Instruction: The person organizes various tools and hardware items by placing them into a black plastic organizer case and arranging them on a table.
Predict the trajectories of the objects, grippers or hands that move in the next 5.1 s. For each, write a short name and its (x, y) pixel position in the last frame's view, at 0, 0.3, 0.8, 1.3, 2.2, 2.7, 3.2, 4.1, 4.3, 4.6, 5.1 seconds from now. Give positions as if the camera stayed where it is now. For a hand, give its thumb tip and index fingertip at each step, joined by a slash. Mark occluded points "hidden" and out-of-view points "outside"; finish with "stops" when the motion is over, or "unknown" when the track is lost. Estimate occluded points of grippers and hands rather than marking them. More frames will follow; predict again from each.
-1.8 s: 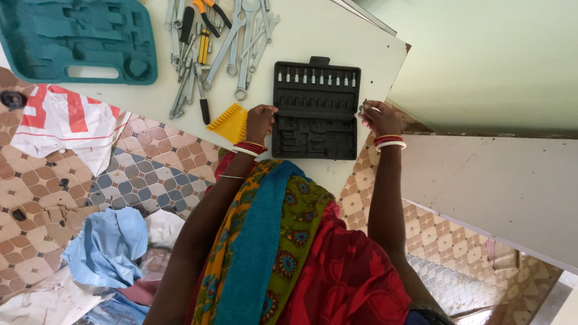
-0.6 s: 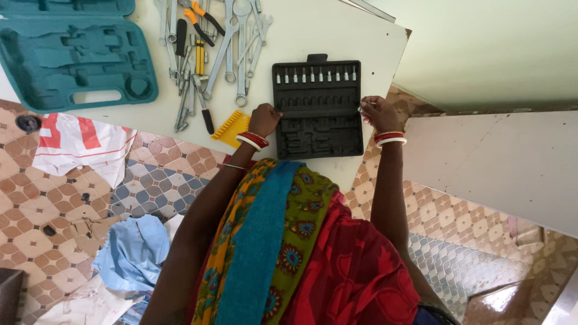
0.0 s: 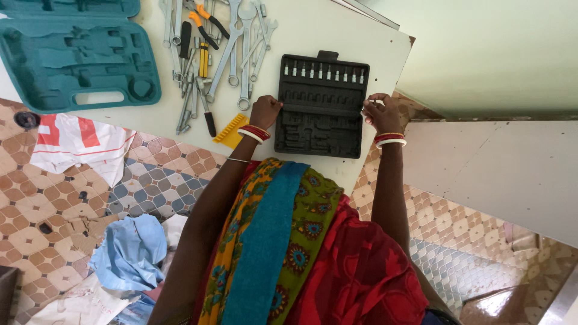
small silver socket bit: hidden hidden (361, 99) (359, 96) (349, 103) stops
right hand: (366, 103)/(370, 101) (363, 98)/(368, 100) (364, 94)/(362, 93) (362, 96)/(361, 91) (346, 110)/(350, 97) (351, 107)/(353, 96) (351, 106)/(352, 97) (372, 88)/(365, 83) (373, 95)/(367, 92) (356, 105)/(362, 97) (356, 107)/(359, 96)

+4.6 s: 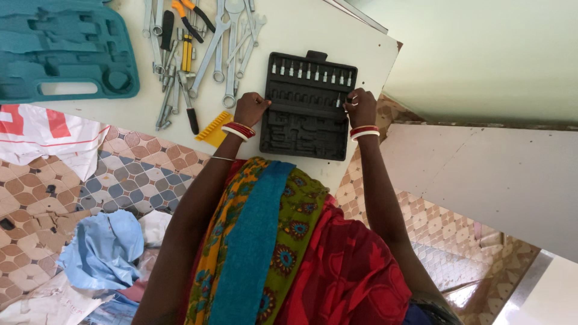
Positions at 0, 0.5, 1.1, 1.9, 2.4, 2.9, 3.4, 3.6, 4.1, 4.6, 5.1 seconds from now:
small silver socket bit: hidden hidden hidden hidden (315, 95) (339, 95) (330, 100) stops
left hand: (270, 101)/(262, 106) (270, 102)/(262, 107) (262, 79)/(258, 92) (278, 86)/(292, 93) (277, 92)/(289, 103) (277, 82)/(301, 97) (278, 83)/(301, 98) (278, 83)/(301, 98) (278, 84)/(300, 99) stops
right hand: (346, 105)/(352, 98) (346, 107)/(349, 96) (348, 100)/(348, 99) (289, 100)/(292, 91) (319, 91)/(322, 84) (344, 91)/(342, 86) (336, 92)/(333, 89) (335, 95)/(333, 92) (329, 104)/(327, 91) (330, 104)/(329, 95) (334, 96)/(330, 94)

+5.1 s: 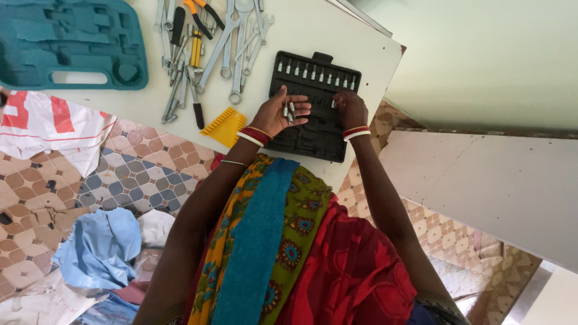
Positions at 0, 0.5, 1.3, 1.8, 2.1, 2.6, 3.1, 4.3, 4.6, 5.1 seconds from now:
small silver socket bit: hidden hidden (336, 88) (327, 100) (324, 105) (323, 105) hidden (323, 100) stops
small silver socket bit: hidden hidden hidden hidden hidden hidden hidden (281, 106) (312, 100) (315, 103)
left hand: (282, 86)/(304, 99) (287, 87)/(305, 95) (285, 86)/(304, 95) (277, 83)/(295, 90) (275, 83)/(293, 90) (276, 85)/(293, 91) (278, 88)/(296, 95) (278, 87)/(297, 90) (276, 91)/(287, 92) (277, 93)/(286, 96)
right hand: (340, 101)/(336, 98) (302, 110)/(303, 105) (338, 89)/(342, 82) (329, 100)/(330, 95) (326, 106)/(327, 100) (329, 103)/(326, 97) (328, 98)/(327, 93) (285, 113)/(286, 106) (314, 100)/(314, 91) (317, 101)/(319, 94)

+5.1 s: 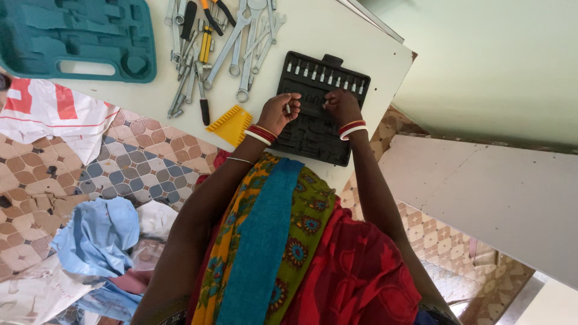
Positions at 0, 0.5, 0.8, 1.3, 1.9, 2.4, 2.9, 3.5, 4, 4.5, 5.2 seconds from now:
small silver socket bit: (288, 109) (287, 108) (288, 109) (289, 106) (292, 107) (292, 108) (296, 107) (309, 106) (321, 105) stops
right hand: (327, 103)/(329, 97) (325, 105)/(327, 97) (326, 104)/(328, 96) (336, 97)/(330, 91) (335, 99)/(332, 94) (330, 101)/(327, 97) (331, 100)/(328, 97) (295, 117)/(293, 110) (321, 111)/(320, 98) (320, 108)/(321, 96) (322, 105)/(320, 96)

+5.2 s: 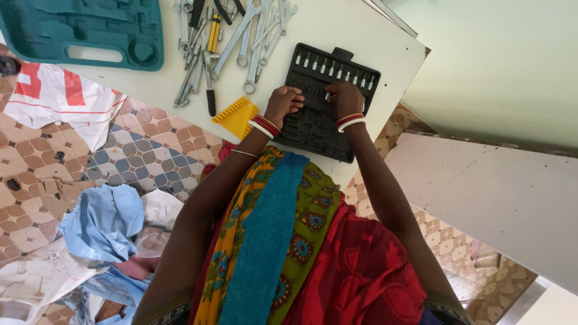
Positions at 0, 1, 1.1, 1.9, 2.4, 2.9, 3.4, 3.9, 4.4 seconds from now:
small silver socket bit: (328, 96) hidden hidden (318, 89) stops
left hand: (293, 90)/(299, 92) (251, 88)/(256, 86) (241, 85)/(244, 83) (207, 57)/(204, 44) (201, 51)/(197, 36) (222, 39)/(236, 50) (223, 53)/(232, 53) (218, 41)/(228, 47) (215, 55)/(226, 56)
right hand: (329, 98)/(327, 89) (321, 67)/(316, 64) (304, 67)/(300, 64) (242, 52)/(237, 51) (223, 51)/(225, 40) (234, 45)/(234, 35) outside (238, 14)/(235, 10) outside

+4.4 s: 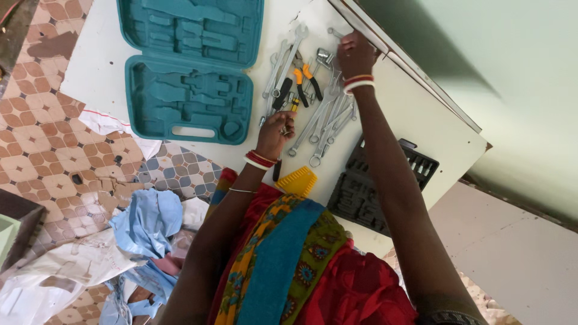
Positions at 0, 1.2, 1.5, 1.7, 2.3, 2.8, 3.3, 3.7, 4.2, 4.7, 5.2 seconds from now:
small silver socket bit: hidden hidden hidden hidden (324, 136) (324, 146) (372, 156) (369, 154) (371, 158) (367, 155) hidden
handful of silver socket bits: (284, 129) (263, 155) (262, 159) (272, 158) (285, 155) (290, 160) (295, 167) (294, 166) (296, 166) (292, 163) (282, 151)
left hand: (283, 114)/(293, 115) (255, 136)/(266, 148) (258, 144)/(268, 148) (267, 143)/(279, 147) (280, 140)/(291, 148) (290, 146)/(296, 155) (297, 151)/(302, 160) (296, 152)/(301, 160) (298, 152)/(303, 160) (293, 150)/(299, 158) (279, 139)/(287, 142)
right hand: (341, 45)/(344, 41) (371, 62)/(369, 60) (366, 57)/(376, 50) (319, 106)/(319, 104) (326, 141)/(322, 131) (323, 150)/(328, 145) (373, 159)/(375, 149) (374, 158)/(375, 148) (371, 158)/(375, 153) (372, 159)/(371, 151) (358, 135)/(352, 130)

